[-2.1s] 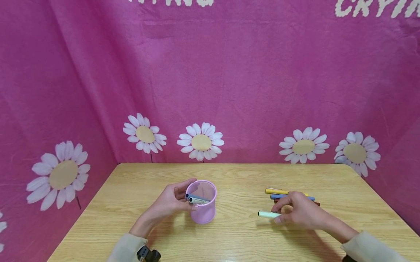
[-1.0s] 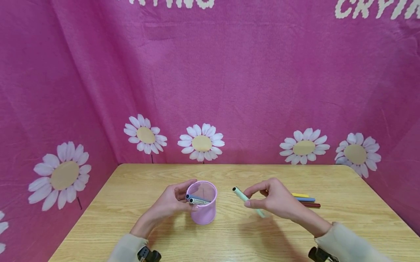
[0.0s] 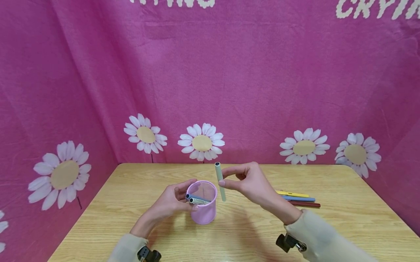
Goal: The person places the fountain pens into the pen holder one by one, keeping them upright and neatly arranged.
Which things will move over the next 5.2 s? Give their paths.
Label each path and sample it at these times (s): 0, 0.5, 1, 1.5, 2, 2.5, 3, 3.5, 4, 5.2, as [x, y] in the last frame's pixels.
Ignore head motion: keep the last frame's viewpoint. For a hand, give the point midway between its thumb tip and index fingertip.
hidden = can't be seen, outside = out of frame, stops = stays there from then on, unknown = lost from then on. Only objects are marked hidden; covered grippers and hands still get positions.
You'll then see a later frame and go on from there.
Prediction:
pale green fountain pen: [220, 182] [210, 175] [204, 178] [203, 181] [202, 183] [200, 188] [195, 196] stops
right hand: [221, 177] [211, 170] [206, 172] [204, 175] [203, 178] [201, 182] [210, 182] [240, 188] [259, 193] [290, 202]

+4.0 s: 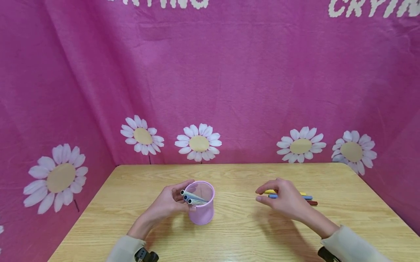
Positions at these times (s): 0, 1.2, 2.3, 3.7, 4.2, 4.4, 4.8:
dark red fountain pen: [308, 203] [308, 203] [290, 206] [278, 218] [278, 220] [278, 220] [275, 219]
right hand: [256, 193] [287, 201] [287, 205] [274, 217] [272, 218] stops

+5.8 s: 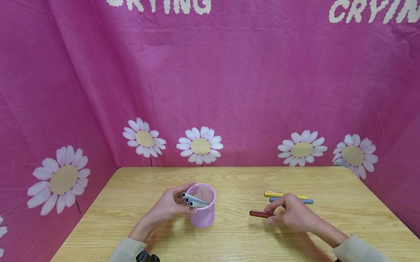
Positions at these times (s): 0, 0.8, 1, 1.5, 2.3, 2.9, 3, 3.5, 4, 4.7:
dark red fountain pen: [271, 216] [258, 205] [253, 203] [244, 199] [228, 187] [217, 178] [215, 177] [206, 179] [203, 182] [204, 185]
right hand: [265, 215] [253, 201] [249, 199] [240, 194] [228, 183] [217, 175] [215, 174] [207, 175] [205, 177] [204, 180]

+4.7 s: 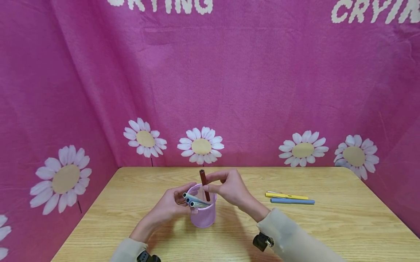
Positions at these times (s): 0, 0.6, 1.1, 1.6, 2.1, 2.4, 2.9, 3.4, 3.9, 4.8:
dark red fountain pen: [205, 186] [205, 189] [200, 201] stops
blue fountain pen: [293, 201] [293, 201] [293, 201] [293, 201] [293, 201] [293, 201] [293, 201] [293, 201] [293, 201] [299, 208]
right hand: [205, 181] [205, 184] [205, 187] [223, 185] [254, 192] [265, 194] [277, 199] [286, 201] stops

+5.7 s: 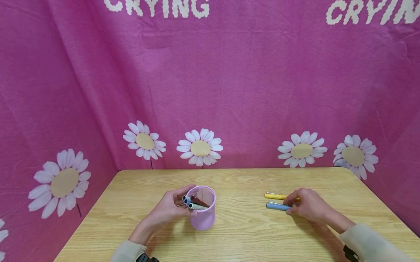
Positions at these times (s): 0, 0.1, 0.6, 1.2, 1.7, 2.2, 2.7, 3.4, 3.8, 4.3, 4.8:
blue fountain pen: [287, 208] [287, 210] [286, 211] [278, 217] [278, 218] [277, 218] [274, 218] [267, 216] [261, 212] [255, 209] [249, 206]
right hand: [283, 205] [282, 207] [280, 210] [273, 215] [271, 216] [270, 217] [268, 216] [262, 212] [258, 209] [252, 204] [247, 200]

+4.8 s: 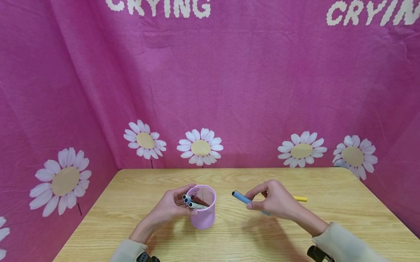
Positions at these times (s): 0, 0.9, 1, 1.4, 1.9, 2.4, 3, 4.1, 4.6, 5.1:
blue fountain pen: [251, 203] [233, 193] [231, 192] [223, 187] [213, 179] [207, 181] [206, 186] [206, 205] stops
right hand: [247, 200] [231, 189] [229, 189] [222, 183] [213, 176] [208, 176] [207, 182] [209, 188] [231, 186] [257, 190]

